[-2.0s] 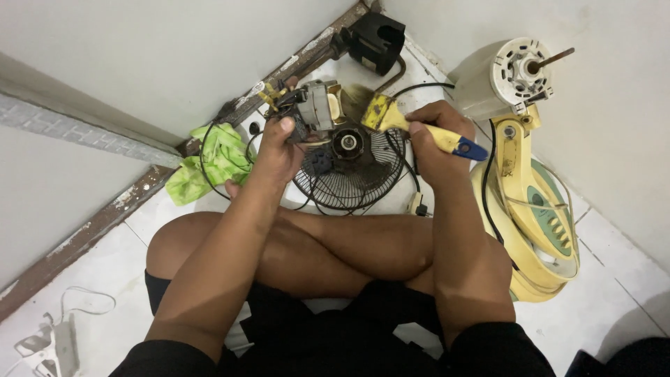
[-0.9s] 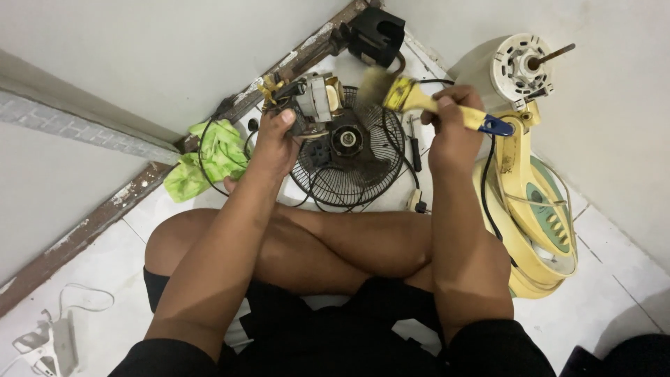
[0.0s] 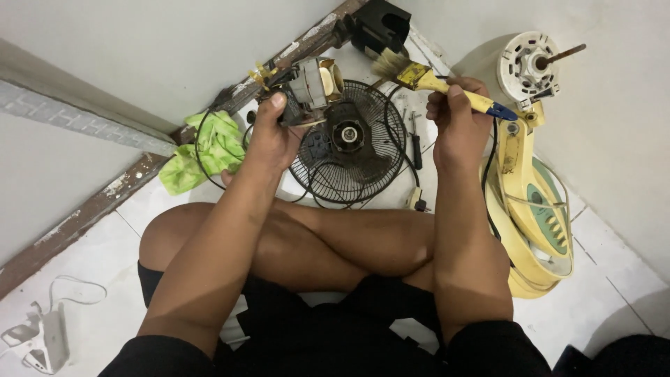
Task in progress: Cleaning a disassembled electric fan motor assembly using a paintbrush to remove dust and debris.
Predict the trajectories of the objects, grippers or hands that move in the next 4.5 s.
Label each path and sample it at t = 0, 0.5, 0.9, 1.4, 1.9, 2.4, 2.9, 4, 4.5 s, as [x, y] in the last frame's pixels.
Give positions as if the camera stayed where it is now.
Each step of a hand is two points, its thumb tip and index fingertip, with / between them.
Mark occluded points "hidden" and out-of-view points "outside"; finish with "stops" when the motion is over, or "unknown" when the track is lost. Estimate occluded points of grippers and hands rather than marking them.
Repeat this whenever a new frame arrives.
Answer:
metal fan motor assembly: [308, 87] [306, 90] [307, 99] [310, 100] [311, 98] [304, 96] [294, 93] [293, 90] [293, 87]
yellow paintbrush with blue tip: [442, 86] [424, 102] [409, 125] [409, 116] [419, 105] [412, 109] [393, 106] [397, 116] [395, 115]
left hand: [277, 91]/[301, 78] [281, 98]/[299, 84] [306, 107]/[274, 77] [313, 105]/[278, 72] [299, 99]/[298, 94] [287, 90]/[302, 98] [270, 91]/[287, 96] [265, 86]/[285, 90] [270, 89]/[284, 94]
right hand: [457, 86]/[455, 81] [444, 94]/[436, 96] [415, 120]/[413, 116] [411, 119]/[409, 113] [428, 111]/[429, 100] [422, 106]/[420, 102] [401, 105]/[400, 103] [408, 117]/[404, 113] [405, 116]/[403, 112]

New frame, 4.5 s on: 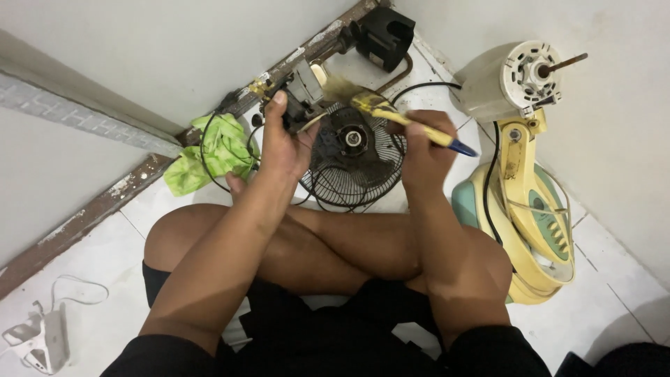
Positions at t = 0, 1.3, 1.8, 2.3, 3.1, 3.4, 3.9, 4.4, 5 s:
metal fan motor assembly: [298, 90] [300, 90] [302, 91] [302, 91] [326, 106] [335, 113] [360, 112] [345, 112] [320, 105]
yellow paintbrush with blue tip: [400, 119] [417, 114] [419, 115] [416, 115] [396, 112] [384, 118] [414, 105] [399, 107] [423, 114]
left hand: [276, 92]/[290, 97] [275, 91]/[290, 95] [275, 94]/[292, 97] [275, 93]/[293, 95] [303, 108]/[323, 92] [324, 126]/[314, 80] [353, 130]/[327, 97] [368, 121]/[297, 95] [301, 103]/[306, 86]
right hand: [410, 121]/[407, 117] [433, 114]/[428, 111] [435, 116]/[430, 111] [436, 115]/[430, 110] [406, 108]/[398, 99] [383, 120]/[381, 106] [377, 125]/[412, 106] [351, 134]/[383, 114] [437, 132]/[437, 105]

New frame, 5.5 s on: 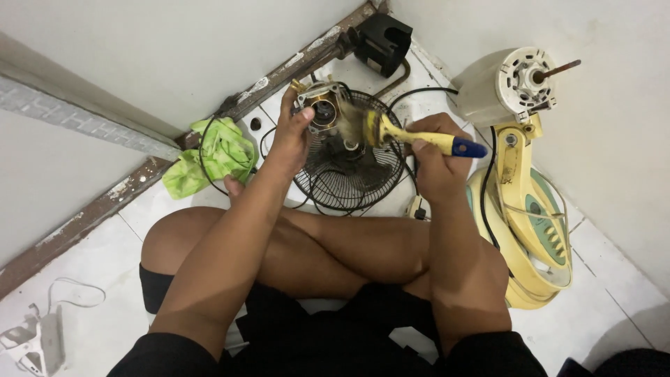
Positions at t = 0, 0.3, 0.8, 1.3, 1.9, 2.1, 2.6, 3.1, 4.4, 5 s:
metal fan motor assembly: [321, 108] [322, 107] [320, 103] [307, 102] [300, 102] [303, 101] [310, 101] [305, 98] [313, 103] [324, 108]
yellow paintbrush with blue tip: [410, 137] [406, 128] [419, 129] [390, 124] [381, 127] [396, 117] [406, 130] [393, 127] [410, 123] [427, 124]
left hand: [317, 103]/[299, 82] [314, 108]/[297, 84] [314, 99]/[282, 88] [298, 104]/[273, 103] [290, 102]/[272, 108] [292, 103]/[274, 109] [301, 105]/[271, 105] [291, 101]/[272, 106] [307, 103]/[274, 106] [350, 129]/[281, 74]
right hand: [415, 141]/[409, 133] [416, 131]/[408, 125] [430, 125]/[423, 122] [391, 129]/[391, 126] [381, 134]/[386, 134] [389, 129]/[400, 121] [406, 126]/[412, 125] [389, 127]/[402, 127] [407, 123]/[420, 125] [429, 123]/[438, 122]

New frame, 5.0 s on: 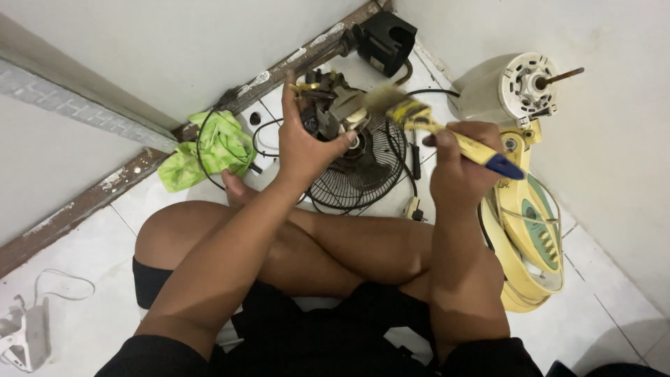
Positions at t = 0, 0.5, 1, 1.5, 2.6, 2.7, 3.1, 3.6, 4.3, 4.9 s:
metal fan motor assembly: [332, 108] [339, 110] [346, 117] [347, 118] [357, 125] [357, 126] [356, 126] [356, 127] [332, 106] [325, 101]
yellow paintbrush with blue tip: [440, 130] [444, 125] [453, 126] [442, 126] [454, 114] [461, 117] [455, 123] [436, 119] [467, 110] [469, 113]
left hand: [358, 130]/[289, 70] [359, 145]/[299, 73] [359, 150]/[319, 79] [361, 151]/[319, 79] [370, 163]/[320, 83] [371, 163]/[322, 82] [371, 162]/[324, 81] [366, 160]/[330, 87] [351, 132]/[285, 72] [331, 103]/[279, 80]
right hand: [442, 129]/[450, 129] [446, 123]/[457, 128] [461, 116]/[465, 127] [450, 113]/[457, 125] [462, 100]/[463, 115] [486, 102]/[480, 114] [482, 109]/[474, 117] [436, 112]/[447, 121] [497, 105]/[488, 112] [499, 99]/[488, 110]

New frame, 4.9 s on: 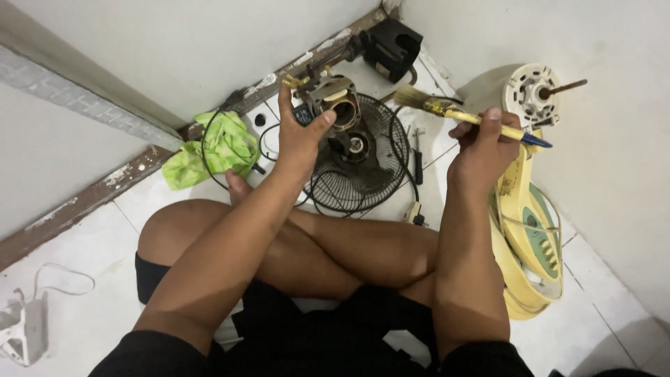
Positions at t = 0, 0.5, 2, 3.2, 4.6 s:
metal fan motor assembly: [329, 104] [331, 103] [346, 109] [379, 103] [345, 96]
yellow paintbrush with blue tip: [471, 118] [468, 120] [464, 122] [398, 144] [419, 123]
left hand: [335, 106]/[285, 82] [343, 103]/[292, 79] [359, 109]/[308, 75] [380, 134]/[350, 104] [339, 119]/[315, 79]
right hand: [500, 105]/[489, 116] [495, 109]/[486, 120] [495, 113]/[487, 119] [379, 141]/[397, 112] [443, 114]/[445, 121]

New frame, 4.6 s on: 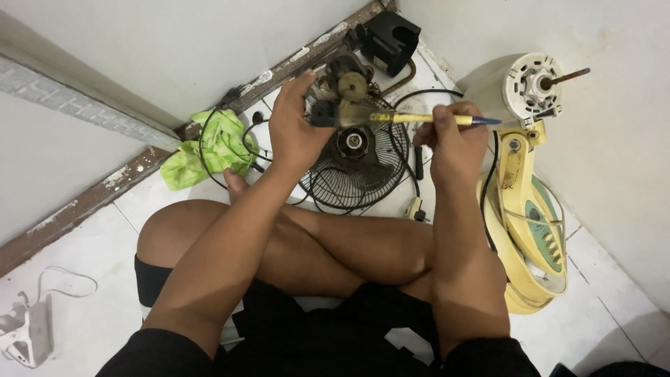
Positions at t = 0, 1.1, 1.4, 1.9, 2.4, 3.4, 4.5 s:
metal fan motor assembly: [341, 91] [342, 94] [341, 93] [347, 101] [360, 109] [357, 126] [351, 104]
yellow paintbrush with blue tip: [418, 117] [430, 118] [436, 119] [440, 117] [470, 113] [435, 126] [420, 124]
left hand: [336, 115]/[311, 75] [345, 122]/[315, 83] [346, 121]/[314, 81] [352, 115]/[323, 79] [334, 131]/[345, 94] [354, 125]/[356, 103] [336, 129]/[333, 86]
right hand: [442, 108]/[444, 114] [438, 106]/[445, 117] [459, 105]/[458, 113] [448, 107]/[456, 115] [477, 109]/[486, 125] [438, 123]/[453, 131] [422, 122]/[435, 127]

